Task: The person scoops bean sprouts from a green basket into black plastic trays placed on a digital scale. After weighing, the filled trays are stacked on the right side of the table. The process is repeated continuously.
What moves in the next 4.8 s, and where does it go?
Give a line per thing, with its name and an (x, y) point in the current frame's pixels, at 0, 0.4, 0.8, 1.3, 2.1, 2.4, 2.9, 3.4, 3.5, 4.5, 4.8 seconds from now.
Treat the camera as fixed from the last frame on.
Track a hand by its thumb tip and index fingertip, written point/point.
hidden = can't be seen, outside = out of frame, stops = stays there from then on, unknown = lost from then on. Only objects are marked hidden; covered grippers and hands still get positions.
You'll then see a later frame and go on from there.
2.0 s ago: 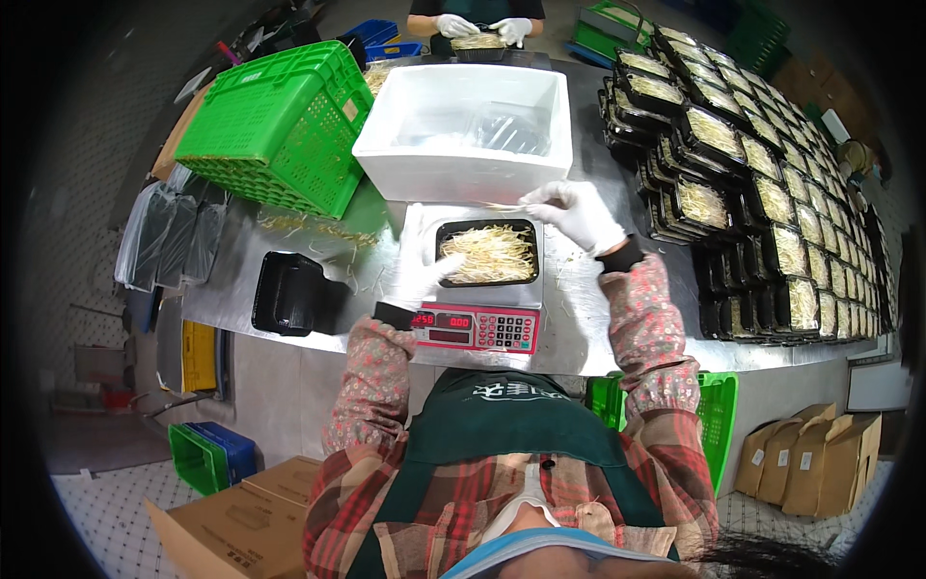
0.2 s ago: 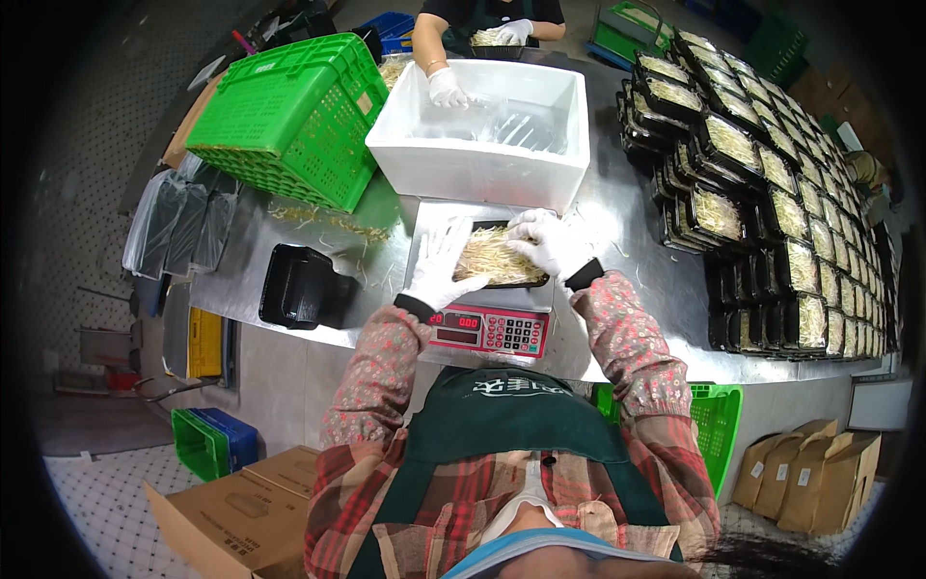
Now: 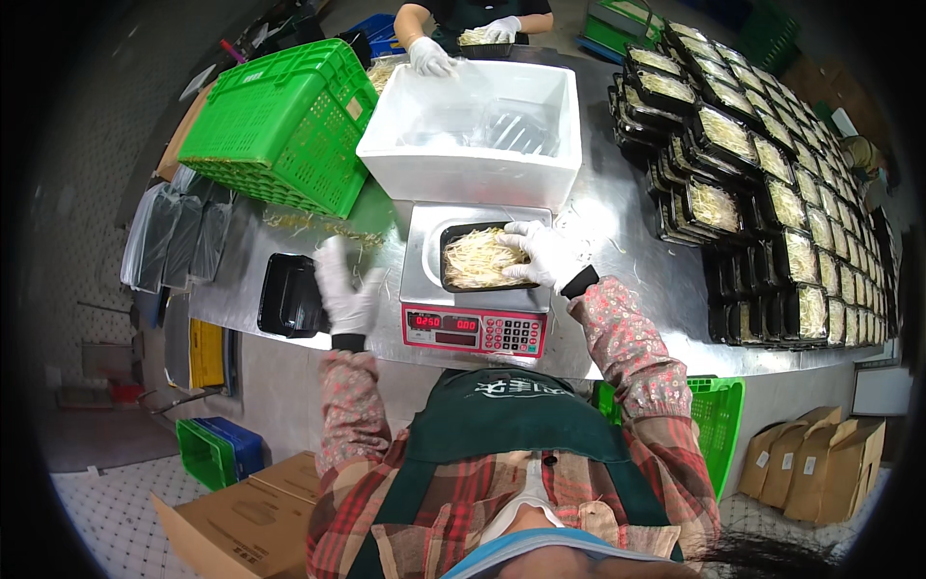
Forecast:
black plastic tray: (292, 295) (292, 295) (294, 294) (284, 247) (590, 226) (603, 267) stops
clear plastic lid: hidden hidden hidden hidden hidden hidden hidden (501, 127) (513, 127) (476, 252) (498, 253)
small pinch of bean sprouts: hidden hidden (525, 242) (559, 220) (569, 232) (596, 271) (588, 264) stops
left hand: (381, 274)/(340, 238) (299, 323)/(294, 316) (295, 324)/(287, 313) (293, 300)/(289, 289) (495, 248)/(518, 220) (476, 255)/(471, 220) (508, 257)/(512, 220) (461, 229)/(455, 194) (436, 231)/(432, 202) (390, 238)/(394, 209) (452, 232)/(448, 215)
right hand: (510, 267)/(505, 238) (519, 261)/(513, 242) (521, 257)/(520, 243) (561, 227)/(559, 218) (629, 234)/(629, 208) (636, 275)/(642, 260) (501, 270)/(514, 223) (506, 119)/(519, 96) (514, 120)/(530, 97) (514, 241)/(485, 207) (535, 227)/(534, 216)

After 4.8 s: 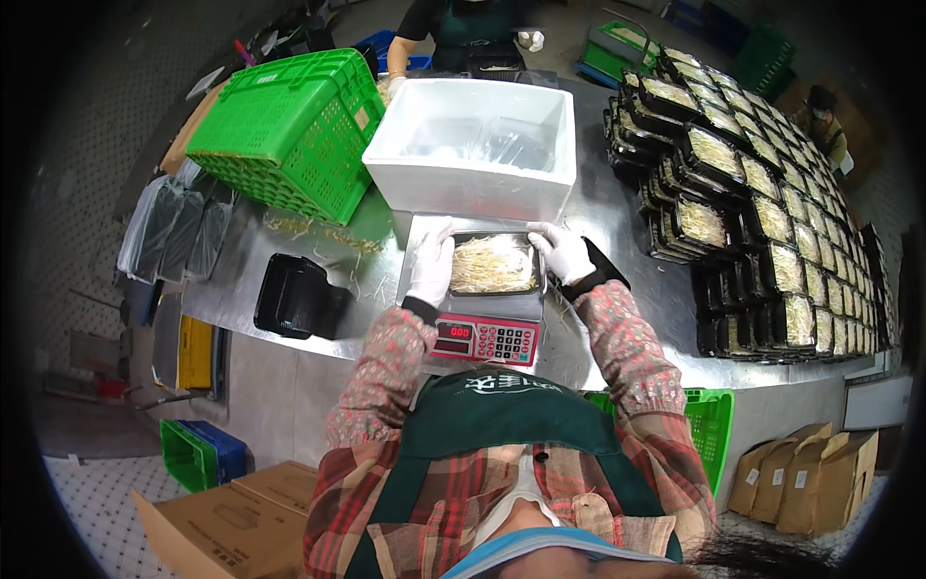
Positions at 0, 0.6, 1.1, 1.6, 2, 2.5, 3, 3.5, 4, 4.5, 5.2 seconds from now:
black plastic tray filled with sprouts: (493, 265) (488, 264) (484, 263) (486, 262) (481, 267) (601, 252) (705, 206) (714, 209) stops
clear plastic lid: (493, 262) (489, 263) (485, 261) (487, 259) (482, 265) (605, 251) (707, 205) (715, 208) stops
small pinch of bean sprouts: (579, 278) (579, 278) (579, 278) (579, 278) (579, 278) (579, 278) (579, 278) (579, 278) (594, 268) stops
left hand: (450, 241)/(447, 224) (445, 242)/(445, 236) (442, 287)/(440, 287) (480, 289)/(498, 294) (478, 292)/(482, 298) (512, 295)/(521, 297) (468, 266)/(468, 255) (572, 300)/(575, 259) (605, 303)/(619, 290) (640, 432)/(670, 419) (639, 462)/(653, 460)
right hand: (530, 239)/(530, 229) (522, 235)/(523, 241) (529, 281)/(534, 283) (441, 248)/(453, 222) (464, 231)/(474, 237) (628, 257)/(623, 255) (713, 228)/(713, 235) (701, 370)/(699, 360) (632, 549)/(637, 542) (635, 524)/(640, 532) (607, 470)/(617, 464)

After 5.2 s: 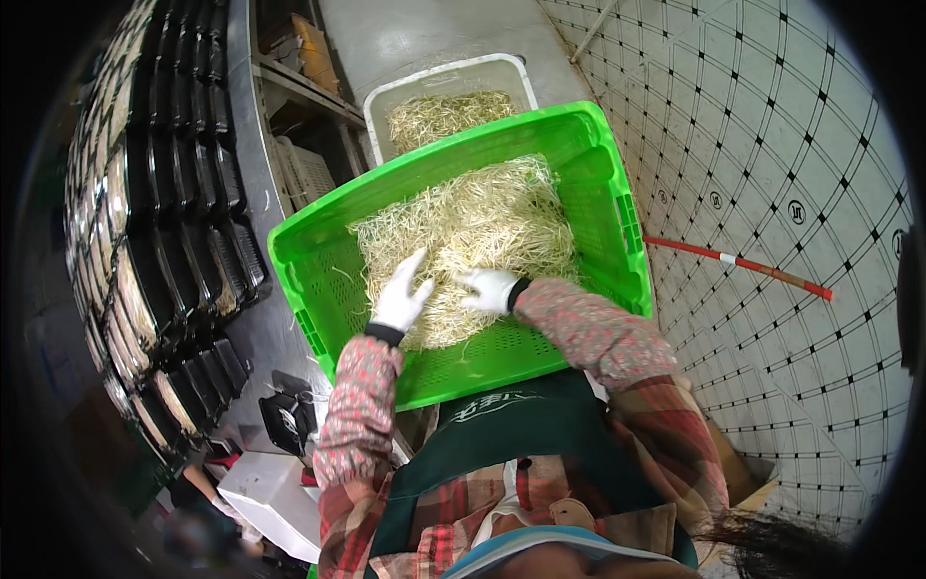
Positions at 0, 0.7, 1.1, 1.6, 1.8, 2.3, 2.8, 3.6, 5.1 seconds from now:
black plastic tray: (287, 421) (287, 421) (287, 421) (287, 421) (287, 421) (287, 421) (287, 421) (287, 421) (299, 405)
left hand: (431, 284)/(423, 252) (459, 265)/(463, 255) (474, 289)/(474, 250) (459, 270)/(465, 224) (446, 284)/(445, 251) (449, 295)/(449, 238) (458, 251)/(456, 206) (443, 293)/(458, 246) (307, 435)/(317, 432)
right hand: (464, 298)/(456, 270) (499, 263)/(495, 252) (487, 320)/(488, 267) (514, 274)/(508, 235) (526, 246)/(518, 217) (490, 256)/(506, 193) (498, 244)/(487, 195) (488, 240)/(483, 204) (485, 256)/(477, 206)

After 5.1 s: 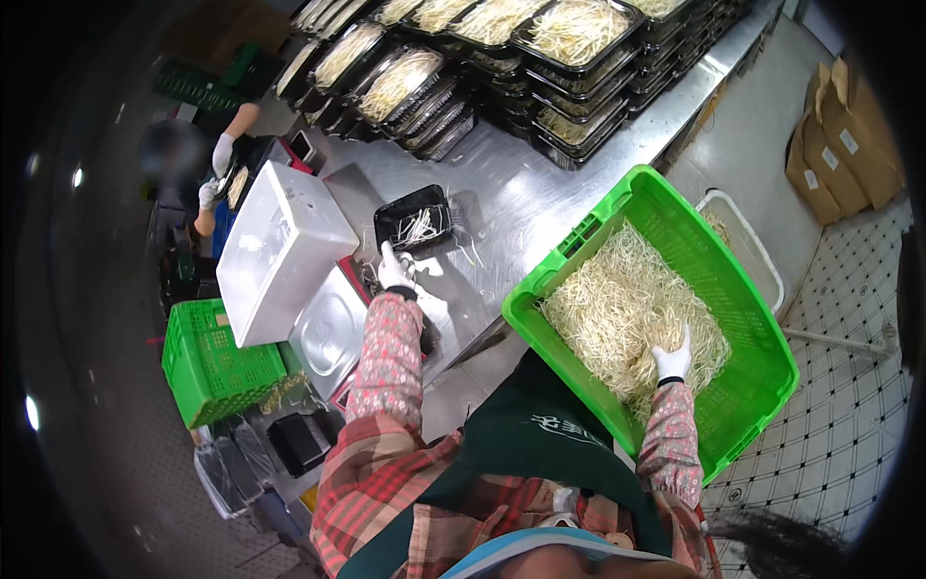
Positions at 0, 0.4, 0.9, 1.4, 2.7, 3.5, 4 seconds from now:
black plastic tray: (414, 221) (435, 247) (400, 306) (332, 336) (329, 334) (314, 343) (314, 343)
small pinch of bean sprouts: (418, 227) (433, 250) hidden hidden hidden hidden hidden
handful of bean sprouts: (667, 333) (666, 301) (434, 271) (345, 313) (335, 326) (314, 347) (314, 347)
left hand: (390, 243)/(394, 251) (393, 264)/(391, 260) (387, 315)/(351, 300) (327, 348)/(300, 337) (328, 340)/(319, 325) (294, 369)/(285, 358) (304, 365)/(298, 357)
right hand: (651, 350)/(685, 326) (655, 332)/(682, 281) (412, 304)/(399, 290) (341, 341)/(330, 332) (342, 307)/(321, 295) (318, 333)/(306, 328) (311, 339)/(310, 334)

